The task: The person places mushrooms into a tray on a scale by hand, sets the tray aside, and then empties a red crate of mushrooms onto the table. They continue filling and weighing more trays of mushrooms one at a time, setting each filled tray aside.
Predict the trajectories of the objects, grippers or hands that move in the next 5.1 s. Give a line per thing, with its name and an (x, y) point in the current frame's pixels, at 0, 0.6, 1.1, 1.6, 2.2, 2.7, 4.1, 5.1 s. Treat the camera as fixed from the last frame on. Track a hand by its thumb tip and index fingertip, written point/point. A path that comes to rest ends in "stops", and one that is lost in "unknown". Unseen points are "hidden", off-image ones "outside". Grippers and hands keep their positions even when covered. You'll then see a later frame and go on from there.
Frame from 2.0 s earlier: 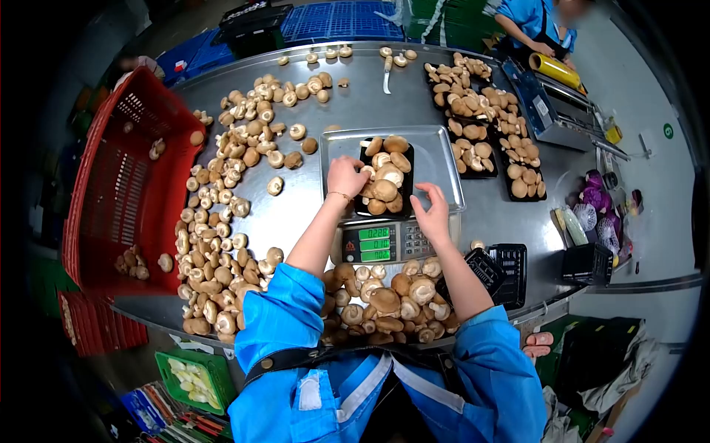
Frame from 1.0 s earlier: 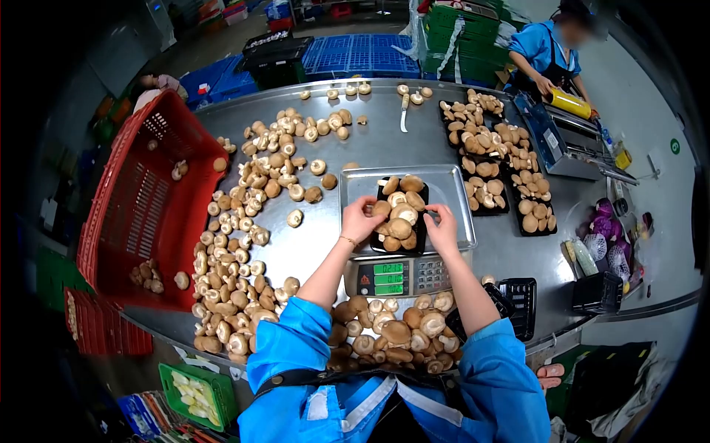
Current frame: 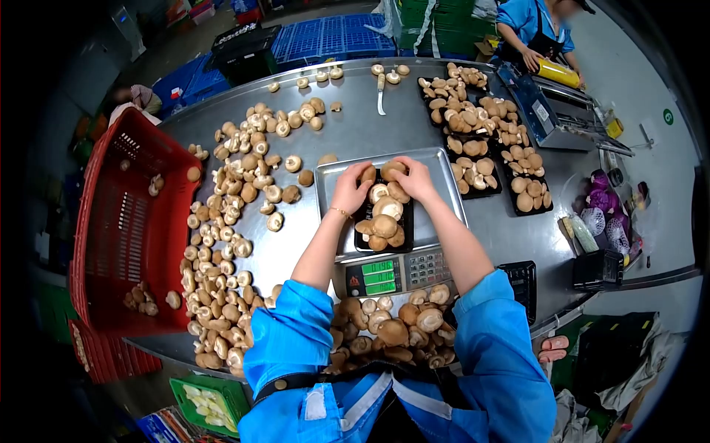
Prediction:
black tray of mushrooms: (384, 210) (384, 210) (384, 210) (384, 210) (384, 210) (388, 212) (544, 233) (544, 233)
nearly empty red crate: (135, 227) (135, 227) (135, 227) (135, 227) (135, 227) (135, 227) (135, 227) (126, 242)
brown mushroom: (368, 175) (368, 180) (365, 193) (369, 208) (369, 208) hidden hidden hidden
brown mushroom: (393, 169) (386, 175) (380, 180) (381, 182) (381, 182) (381, 182) hidden hidden
left hand: (370, 183)/(373, 165) (359, 172)/(359, 169) (372, 197)/(353, 191) (366, 210)/(358, 202) (342, 205)/(335, 197) (373, 202)/(365, 202) (426, 290)/(415, 276) (157, 325)/(151, 328)
right hand: (392, 172)/(396, 159) (386, 166)/(388, 164) (375, 180)/(380, 170) (395, 188)/(396, 174) (419, 188)/(428, 175) (408, 217)/(411, 206) (539, 282)/(542, 287) (183, 354)/(169, 317)

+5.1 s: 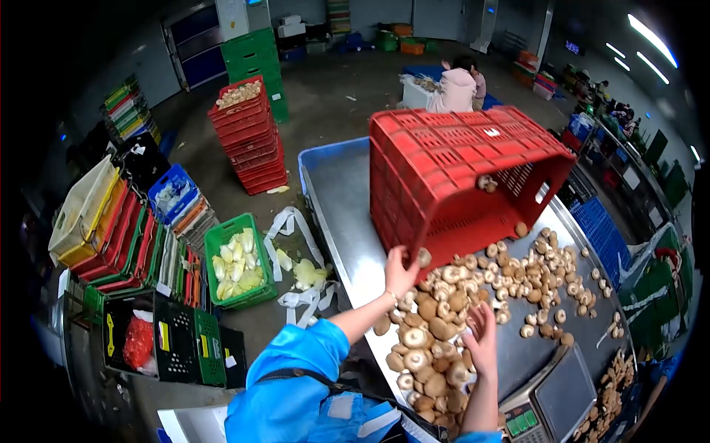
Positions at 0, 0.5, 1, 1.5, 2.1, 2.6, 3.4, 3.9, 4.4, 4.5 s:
nearly empty red crate: (460, 183) (459, 189) (526, 254) (540, 281) (490, 245) (469, 248) (395, 153) (342, 151) (346, 129) (359, 113)
left hand: (419, 261)/(406, 249) (374, 180)/(345, 166) (522, 286)/(535, 192) (477, 242)/(482, 212) (424, 144)/(428, 139) (389, 156)/(395, 159) (277, 162)/(290, 164) (254, 214)/(267, 217) (271, 165)/(292, 162) (281, 158)/(298, 152)
right hand: (461, 335)/(484, 304) (417, 251)/(419, 250) (507, 338)/(493, 346) (502, 389)/(509, 366) (463, 360)/(457, 335) (469, 377)/(473, 353) (339, 217)/(355, 202) (246, 175)/(256, 178) (264, 129)/(273, 135) (263, 134)/(273, 134)

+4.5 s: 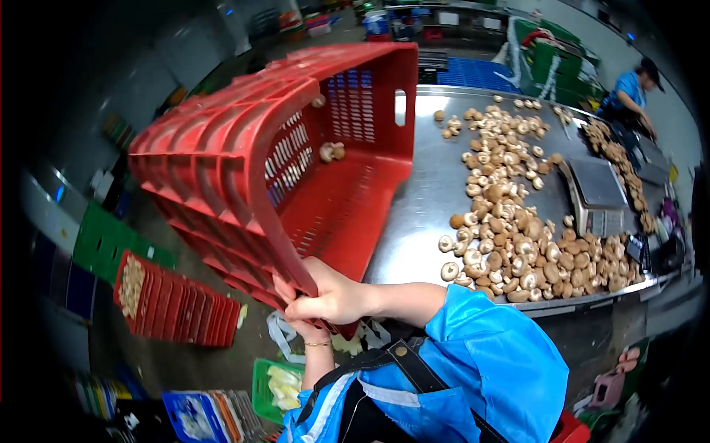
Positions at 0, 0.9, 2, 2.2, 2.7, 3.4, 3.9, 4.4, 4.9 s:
nearly empty red crate: (283, 177) (368, 130) (264, 209) (235, 219) (171, 230) (211, 243) (232, 236) (246, 230) (246, 230)
red crate full of mushrooms: (133, 288) (133, 288) (133, 288) (133, 288) (133, 288) (133, 288) (133, 288) (147, 317) (165, 323)
left hand: (282, 300)/(282, 275) (359, 240)/(364, 218) (217, 330)/(231, 319) (197, 341)/(209, 329) (148, 312)/(157, 301) (213, 359)/(218, 359) (176, 357)/(183, 355) (148, 328)/(154, 331) (149, 331)/(152, 332)
right hand: (291, 311)/(298, 296) (499, 238)/(505, 228) (177, 345)/(176, 333) (154, 346)/(151, 334) (121, 280)/(122, 271) (161, 228)/(163, 226) (179, 220)/(180, 224) (147, 246)/(146, 244) (123, 292)/(123, 290)

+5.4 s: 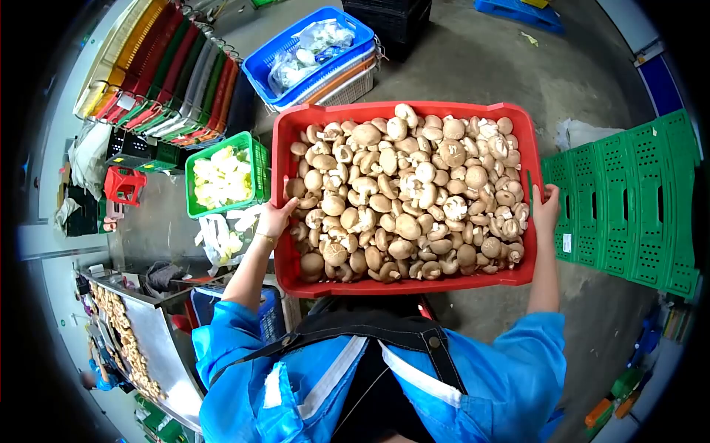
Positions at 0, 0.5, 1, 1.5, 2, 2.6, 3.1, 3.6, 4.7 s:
red crate full of mushrooms: (406, 197) (397, 196) (401, 187) (392, 190) (362, 212) (212, 318) (197, 367) (216, 350) (207, 332)
left hand: (296, 201)/(290, 205) (297, 203)/(292, 197) (298, 204)/(291, 199) (303, 198)/(296, 201) (270, 261)/(265, 248) (194, 371)/(199, 366) (208, 411)/(213, 411) (219, 404)/(223, 406) (287, 265)/(283, 261)
right hand: (534, 187)/(540, 190) (397, 247)/(396, 226) (540, 201)/(554, 198) (486, 138)/(495, 136) (473, 154)/(483, 157) (220, 208)/(236, 213) (161, 296)/(172, 300) (194, 288)/(203, 291) (389, 232)/(393, 234)

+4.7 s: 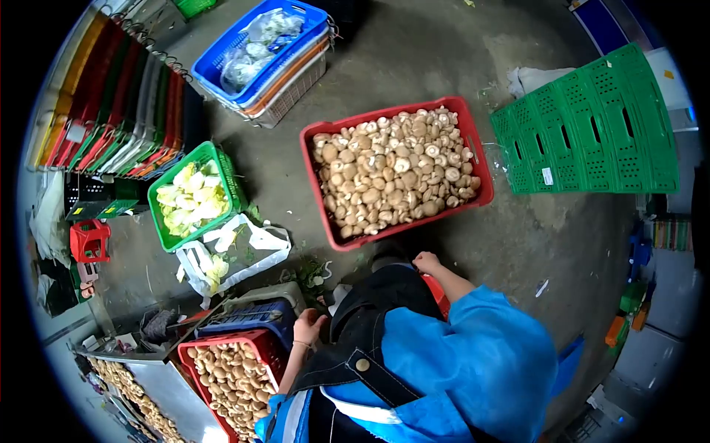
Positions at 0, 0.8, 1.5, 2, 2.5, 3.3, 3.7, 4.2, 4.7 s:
red crate full of mushrooms: (396, 171) (399, 151) (408, 143) (465, 144) (485, 173) (495, 194) (521, 184) (536, 216) (480, 193)
left hand: (325, 317)/(316, 312) (329, 191)/(313, 197) (315, 187)/(317, 197) (380, 212)/(381, 216) (434, 258)/(435, 260) (457, 296)/(462, 299) (460, 296)/(468, 300) (454, 268)/(456, 278) (404, 195)/(399, 198)
right hand: (414, 258)/(416, 257) (474, 150)/(482, 155) (470, 130)/(474, 145) (492, 136)/(496, 151) (520, 134)/(524, 149) (500, 129)/(499, 138) (519, 126)/(517, 140) (556, 154)/(551, 172) (544, 181)/(538, 192)

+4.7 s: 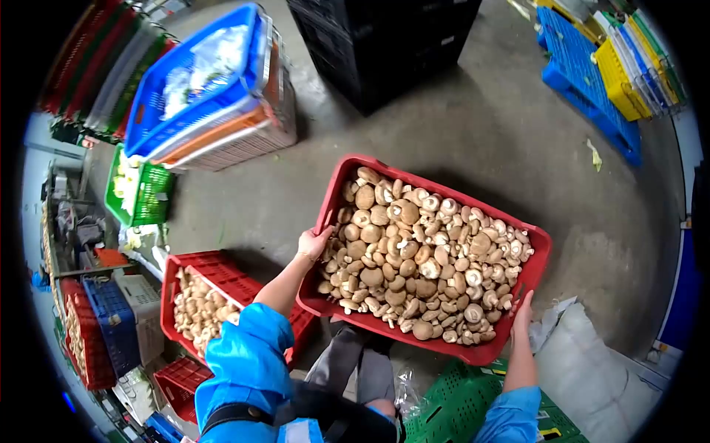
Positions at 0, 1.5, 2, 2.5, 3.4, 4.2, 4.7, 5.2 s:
red crate full of mushrooms: (424, 260) (211, 352) hidden hidden hidden hidden hidden hidden
red crate full of mushrooms: (216, 310) (216, 310) (225, 329) (191, 322) hidden (39, 291) hidden hidden
left hand: (331, 228)/(328, 233) (259, 399)/(268, 402) (268, 387)/(272, 382) (237, 407)/(243, 407) unknown
right hand: (534, 289)/(519, 303) (158, 282)/(154, 262) (153, 299)/(160, 286) (113, 275)/(124, 261) unknown

